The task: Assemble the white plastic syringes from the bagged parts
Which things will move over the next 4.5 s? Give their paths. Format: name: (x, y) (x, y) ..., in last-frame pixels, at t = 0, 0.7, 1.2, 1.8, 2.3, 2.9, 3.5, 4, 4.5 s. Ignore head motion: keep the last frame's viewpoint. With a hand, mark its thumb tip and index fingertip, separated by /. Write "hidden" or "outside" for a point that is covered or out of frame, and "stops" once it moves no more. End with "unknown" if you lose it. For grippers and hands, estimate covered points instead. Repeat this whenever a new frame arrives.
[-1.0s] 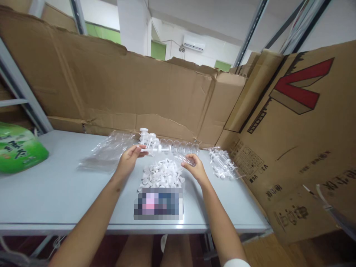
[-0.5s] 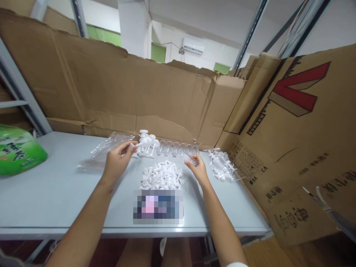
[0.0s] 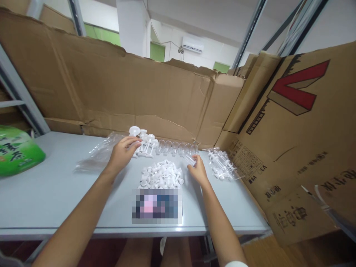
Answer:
white syringe plunger: (136, 136) (150, 135) (147, 137) (147, 139) hidden hidden hidden hidden hidden
clear syringe barrel: (188, 157) (185, 160) (185, 161) (185, 161) (187, 161) (197, 156) (171, 143) (164, 143) (165, 144)
left hand: (140, 143)/(142, 142) (148, 147)/(152, 147) (148, 148)/(148, 149) (150, 149)/(147, 150) (138, 145)/(140, 139) (151, 148)/(153, 144) (149, 156)/(152, 153) stops
right hand: (190, 166)/(192, 158) (188, 168)/(187, 160) (187, 168)/(186, 160) (187, 168)/(187, 159) (188, 166)/(189, 159) (197, 160)/(198, 151) (172, 149)/(171, 139) (162, 149)/(163, 138) (181, 142)/(184, 133)

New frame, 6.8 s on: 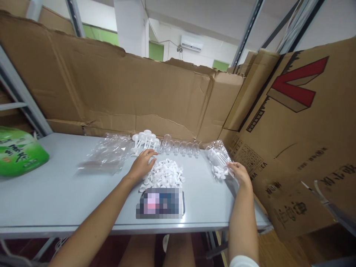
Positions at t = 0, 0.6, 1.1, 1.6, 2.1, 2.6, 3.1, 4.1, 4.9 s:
clear plastic parts bag: (219, 158) (189, 174) (180, 163) (175, 154) (176, 156) (174, 157) (174, 157) (177, 154) (177, 154)
syringe with white plunger: (220, 157) (191, 172) (181, 153) (179, 150) (179, 153) (176, 156) (177, 157) (182, 155) (181, 155)
bunch of white nozzle tips: (219, 172) (201, 187) (193, 169) (188, 158) (190, 160) (187, 164) (188, 166) (191, 163) (192, 163)
left hand: (155, 158)/(158, 155) (157, 152)/(169, 158) (158, 155)/(164, 154) (152, 150)/(158, 148) (149, 147)/(157, 149) (150, 151)/(151, 157) (145, 150)/(152, 148) (153, 150)/(152, 146) (152, 152)/(152, 149)
right hand: (227, 162)/(230, 165) (203, 171)/(203, 167) (201, 152)/(195, 150) (194, 152)/(191, 150) (191, 161)/(192, 150) (190, 163)/(188, 154) (191, 161)/(192, 157) (195, 158)/(197, 154) (195, 158)/(196, 154)

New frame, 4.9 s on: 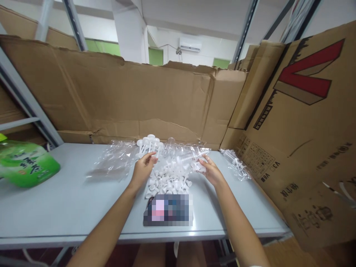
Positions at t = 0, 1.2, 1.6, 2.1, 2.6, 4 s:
clear plastic parts bag: (181, 158) (182, 160) (181, 162) (181, 164) (184, 156) (187, 150)
syringe with white plunger: (186, 159) (185, 160) (183, 162) (181, 167) (153, 157) (142, 170)
bunch of white nozzle tips: (198, 166) (199, 167) (199, 169) (198, 170) (202, 165) (205, 162)
left hand: (156, 157)/(157, 154) (158, 162)/(162, 160) (162, 170)/(167, 164) (166, 176)/(170, 168) (147, 154)/(146, 153) (134, 171)/(128, 171)
right hand: (201, 161)/(202, 156) (201, 161)/(201, 157) (201, 163)/(199, 158) (200, 164)/(198, 159) (205, 159)/(202, 153) (209, 157)/(207, 151)

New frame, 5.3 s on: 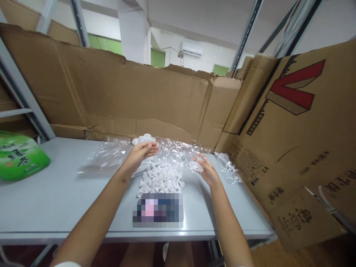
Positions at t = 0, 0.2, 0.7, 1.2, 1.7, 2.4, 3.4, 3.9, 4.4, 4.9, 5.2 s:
clear plastic parts bag: (181, 154) (181, 158) (176, 161) (175, 156) (175, 159) (188, 153) (186, 151) (182, 153) (185, 153) (187, 152) (188, 150)
bunch of white nozzle tips: (195, 166) (195, 168) (192, 165) (191, 160) (185, 162) (195, 158) (192, 159) (187, 162) (181, 166) hidden hidden
left hand: (154, 145)/(157, 145) (158, 158)/(163, 157) (158, 167)/(167, 156) (162, 168)/(167, 152) (170, 175)/(177, 163) (161, 171)/(164, 170) (161, 161)/(163, 156) (167, 168)/(173, 161) (171, 172)/(175, 164) (171, 175)/(174, 170) (167, 170)/(168, 170)
right hand: (200, 161)/(197, 154) (198, 163)/(195, 156) (199, 166)/(194, 156) (193, 163)/(192, 160) (184, 168)/(183, 157) (200, 158)/(200, 150) (199, 158)/(200, 148) (188, 167)/(190, 152) (189, 165)/(194, 150) (191, 164)/(193, 151) (196, 161)/(198, 150)

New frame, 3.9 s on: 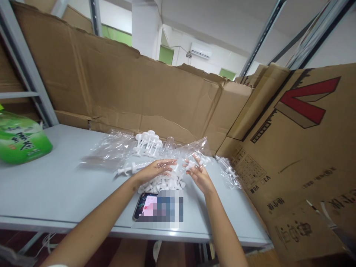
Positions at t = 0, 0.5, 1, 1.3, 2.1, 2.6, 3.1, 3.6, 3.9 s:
clear plastic parts bag: (186, 154) (190, 154) (191, 153) (193, 151) (196, 150) (193, 149) (191, 144) (189, 139) (191, 144)
bunch of white nozzle tips: (191, 163) (184, 167) hidden hidden hidden hidden hidden hidden hidden
left hand: (171, 168)/(176, 161) (174, 172)/(178, 164) (173, 175)/(176, 170) (169, 169)/(170, 169) (164, 157)/(172, 154) (166, 158)/(176, 157) (162, 154)/(172, 152) (159, 152)/(167, 152) (162, 154)/(170, 154)
right hand: (192, 168)/(194, 154) (193, 167)/(198, 152) (195, 165)/(197, 153) (199, 163)/(202, 152) (207, 160)/(205, 150) (195, 168)/(197, 152) (202, 162)/(203, 150) (198, 164)/(198, 151) (192, 167)/(193, 154)

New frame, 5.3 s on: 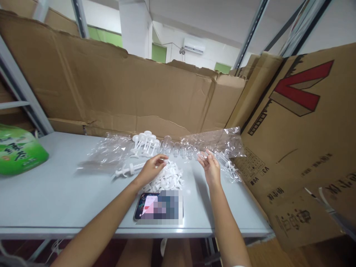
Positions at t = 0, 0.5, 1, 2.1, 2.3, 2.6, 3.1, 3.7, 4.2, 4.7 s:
clear plastic parts bag: (212, 144) (210, 144) (189, 146) (166, 196) (165, 201) (166, 208) (166, 204) (167, 206) (167, 202) (171, 182)
left hand: (167, 164)/(168, 160) (169, 168)/(171, 161) (162, 156)/(165, 156) (155, 152)/(156, 153) (159, 154)/(160, 155) (167, 160)/(166, 160) (162, 156)/(161, 160) (162, 159)/(162, 161) (166, 161)/(165, 164) (167, 162)/(166, 165)
right hand: (209, 154)/(207, 151) (207, 155)/(205, 151) (192, 164)/(185, 161) (181, 184)/(174, 179) (186, 168)/(182, 166) (191, 161)/(191, 166) (192, 161)/(192, 165) (190, 162)/(190, 165) (191, 161)/(189, 161) (193, 160)/(191, 160)

